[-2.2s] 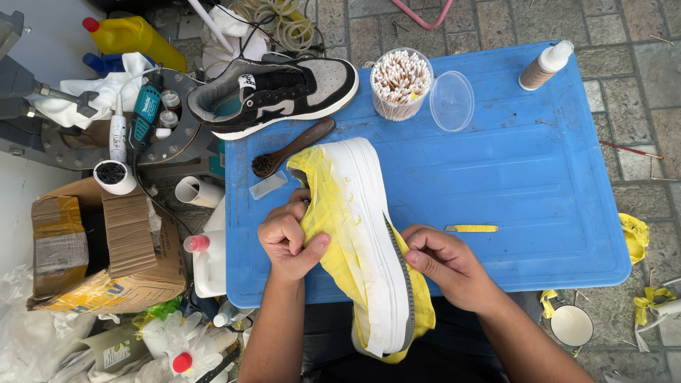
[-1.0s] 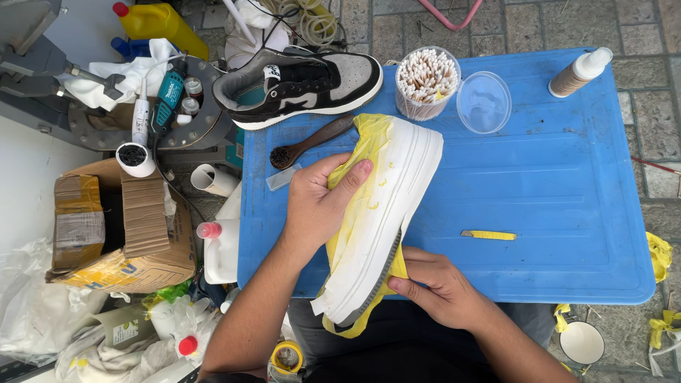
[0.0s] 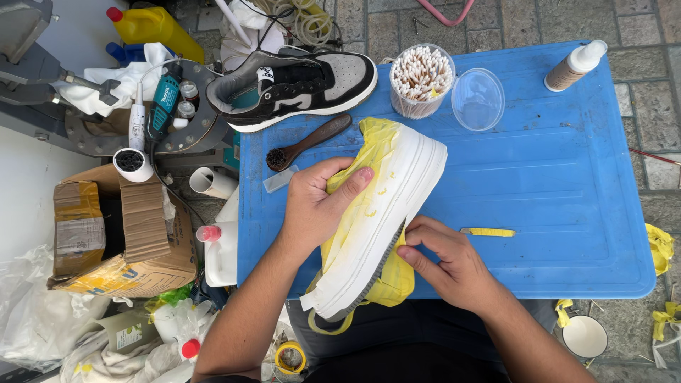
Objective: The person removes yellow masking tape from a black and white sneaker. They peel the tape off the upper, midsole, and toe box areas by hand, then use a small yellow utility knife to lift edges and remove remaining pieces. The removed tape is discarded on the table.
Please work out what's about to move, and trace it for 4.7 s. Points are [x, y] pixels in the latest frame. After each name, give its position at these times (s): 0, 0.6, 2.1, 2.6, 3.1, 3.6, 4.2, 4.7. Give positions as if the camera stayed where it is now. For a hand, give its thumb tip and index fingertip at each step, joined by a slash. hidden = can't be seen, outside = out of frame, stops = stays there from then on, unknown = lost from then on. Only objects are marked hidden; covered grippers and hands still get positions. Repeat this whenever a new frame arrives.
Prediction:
sneaker wrapped in yellow masking tape: [372, 216] [373, 219] [372, 219] [366, 218] [371, 219] [359, 212] [309, 223] [306, 222]
long wide strip of yellow masking tape: [392, 279] [399, 282] [412, 265] [422, 255] [432, 249] [409, 243] [354, 259] [393, 242]
left hand: [368, 174]/[369, 169] [375, 178]/[374, 173] [376, 186]/[376, 178] [368, 178]/[369, 172] [375, 188]/[371, 177] [364, 220]/[356, 194] [314, 271]/[319, 249] [387, 253]/[337, 245]
right hand: [400, 254]/[401, 253] [424, 263]/[423, 241] [436, 210]/[433, 208] [461, 202]/[452, 196] [466, 184]/[462, 189] [456, 203]/[440, 189] [400, 225]/[399, 223] [418, 227]/[393, 216]

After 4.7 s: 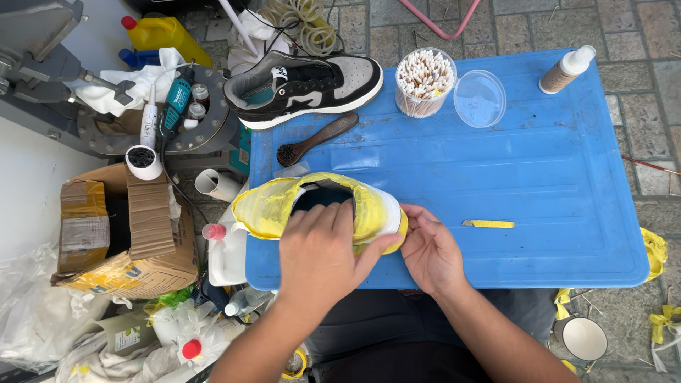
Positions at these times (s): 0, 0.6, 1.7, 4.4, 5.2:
sneaker wrapped in yellow masking tape: [317, 209] [321, 217] [365, 206] [348, 184] [369, 185]
long wide strip of yellow masking tape: [399, 232] hidden [421, 225] hidden [672, 295]
left hand: [396, 236]/[348, 228] [405, 281]/[364, 270] [387, 313]/[377, 289] [240, 192]/[266, 172] [272, 205]/[300, 173]
right hand: [423, 218]/[400, 207] [408, 223]/[403, 223] [440, 232]/[433, 227] [626, 211]/[643, 183] [420, 218]/[436, 175]

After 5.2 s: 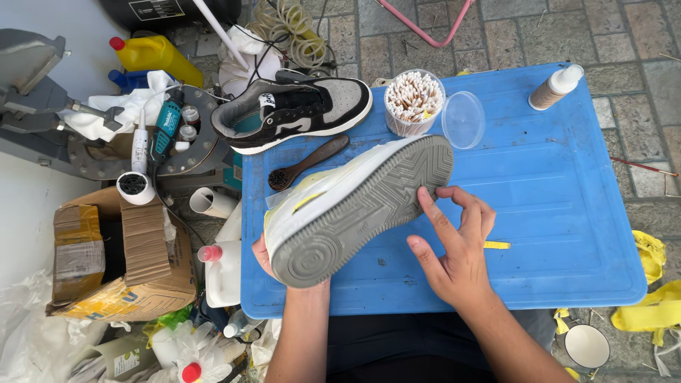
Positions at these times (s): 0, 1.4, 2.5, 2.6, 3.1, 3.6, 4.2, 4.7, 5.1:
sneaker wrapped in yellow masking tape: [356, 207] [375, 203] [401, 216] [401, 216] [392, 216] [387, 212] [389, 213] [392, 211] [405, 214]
bunch of narrow yellow and white tape strips: hidden hidden hidden hidden hidden hidden [416, 286] [235, 253] [389, 176]
left hand: [259, 231]/[286, 197] [299, 206]/[302, 208] [337, 261]/[352, 235] [394, 276]/[404, 256] [437, 251]/[446, 234] [432, 246]/[434, 231] [401, 285]/[410, 279] [270, 256]/[259, 239] [398, 189]/[393, 179]
right hand: [408, 241]/[423, 197] [481, 229]/[449, 188] [514, 234]/[517, 221] [495, 244]/[494, 229] [451, 241]/[447, 224] [447, 241]/[442, 220] [447, 236]/[447, 225] [450, 233]/[451, 222] [486, 195]/[489, 187]

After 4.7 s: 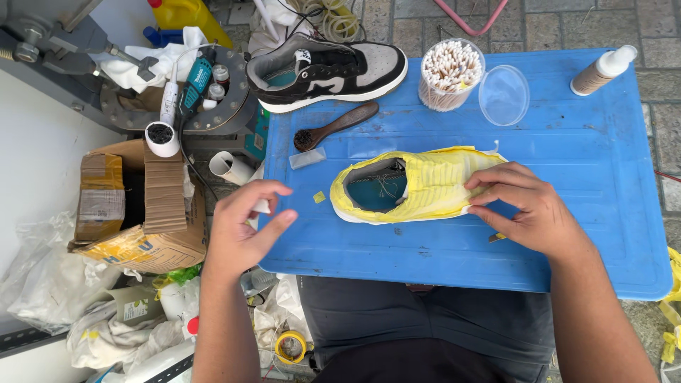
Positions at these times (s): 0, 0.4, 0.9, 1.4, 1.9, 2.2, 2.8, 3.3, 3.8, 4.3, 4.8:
sneaker wrapped in yellow masking tape: [417, 186] [430, 190] [430, 191] [427, 184] [419, 187] [421, 186] [394, 174] [422, 179] [425, 176] [434, 167] [417, 170]
bunch of narrow yellow and white tape strips: [260, 209] [421, 146] [471, 147] [419, 125] [318, 123] [272, 137] [263, 172] [346, 220] [393, 171] [405, 165] [493, 188]
left hand: [292, 216]/[284, 198] [428, 160]/[424, 149] [470, 155]/[464, 148] [416, 108]/[411, 121] [281, 103]/[295, 103] [203, 113]/[225, 114] [271, 174]/[273, 169] [372, 210]/[359, 195] [432, 169]/[401, 162] [436, 173]/[417, 137] [493, 183]/[485, 179]
right hand: [473, 214]/[475, 202] [515, 178]/[519, 170] [489, 168]/[493, 158] [492, 174]/[494, 153] [488, 176]/[490, 159] [491, 178]/[492, 161] [389, 206]/[398, 175] [516, 207]/[511, 183] [504, 193]/[500, 188] [505, 194]/[501, 189] [503, 198]/[522, 175]

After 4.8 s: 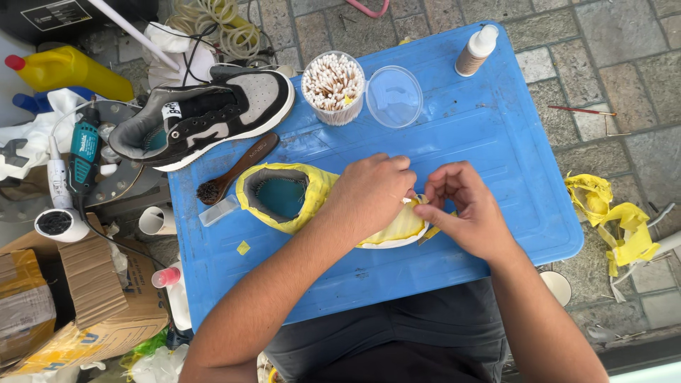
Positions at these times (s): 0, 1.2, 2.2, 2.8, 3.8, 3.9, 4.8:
sneaker wrapped in yellow masking tape: [328, 204] [324, 204] [324, 204] [323, 205] [321, 215] [320, 216] [370, 232]
bunch of narrow yellow and white tape strips: [409, 199] [391, 161] [423, 217] [415, 209] [274, 287] [283, 285] [260, 201]
left hand: [407, 195]/[399, 191] [387, 158]/[397, 138] [421, 223]/[421, 219] [407, 215]/[401, 210] [296, 290]/[278, 265] [284, 285]/[280, 270] [289, 198]/[286, 190]
right hand: [418, 209]/[430, 182] [444, 239]/[439, 228] [473, 191]/[465, 172] [437, 219]/[417, 208] [386, 220]/[368, 199] [374, 230]/[333, 215] [379, 196]/[377, 187]

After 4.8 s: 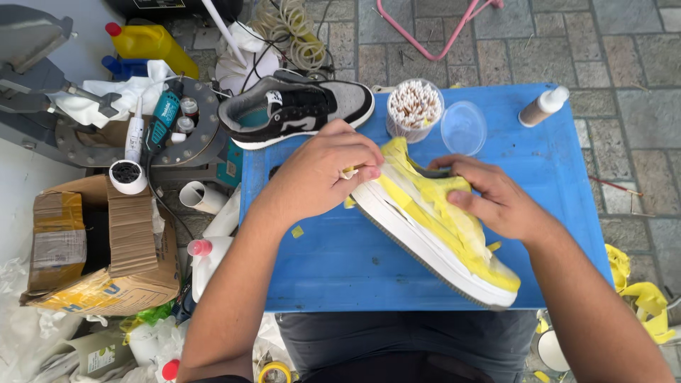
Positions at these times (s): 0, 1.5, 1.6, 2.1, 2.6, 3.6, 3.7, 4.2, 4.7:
sneaker wrapped in yellow masking tape: [436, 226] [363, 259] [365, 257] [400, 272] [422, 265] [417, 229] [415, 229] [436, 217] [439, 201]
bunch of narrow yellow and white tape strips: [349, 173] [275, 208] [285, 207] [292, 207] [379, 283] [311, 246] [310, 242] [238, 219] [224, 231]
left hand: [377, 176]/[374, 170] [293, 201]/[280, 207] [302, 198]/[290, 208] [299, 190]/[291, 196] [395, 308]/[376, 266] [327, 251]/[311, 246] [320, 248]/[310, 244] [231, 222]/[222, 206] [237, 233]/[225, 224]
right hand: [449, 196]/[444, 189] [400, 304]/[393, 292] [373, 309]/[350, 305] [417, 369]/[417, 350] [517, 309]/[495, 289] [479, 241]/[491, 231] [477, 241]/[492, 231] [505, 230]/[520, 220] [511, 198]/[522, 194]

